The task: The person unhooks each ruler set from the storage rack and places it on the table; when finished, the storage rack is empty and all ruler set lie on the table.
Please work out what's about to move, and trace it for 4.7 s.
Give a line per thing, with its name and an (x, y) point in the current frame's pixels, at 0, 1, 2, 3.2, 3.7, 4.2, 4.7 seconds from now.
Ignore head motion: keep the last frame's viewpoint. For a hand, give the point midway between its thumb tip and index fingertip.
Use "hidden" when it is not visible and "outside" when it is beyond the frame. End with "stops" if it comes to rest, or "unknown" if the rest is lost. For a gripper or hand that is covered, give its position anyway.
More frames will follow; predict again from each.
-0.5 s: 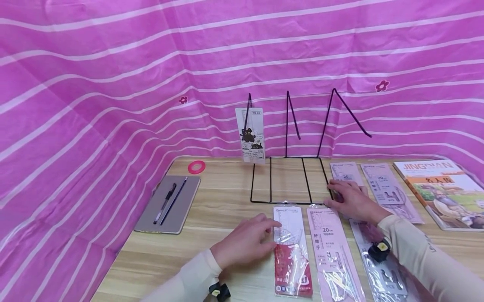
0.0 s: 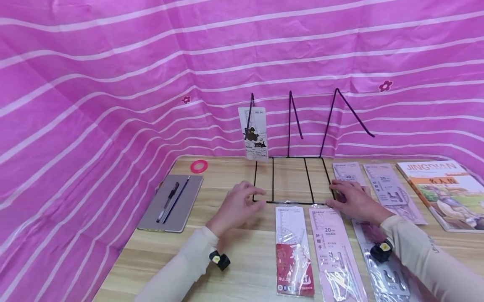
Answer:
white ruler set packet with black cats: (254, 134) (255, 134) (258, 148) (248, 197) (253, 223) (253, 241) (252, 245)
left hand: (264, 199) (251, 149) (251, 155) (238, 207) (246, 226) (248, 241) (246, 243)

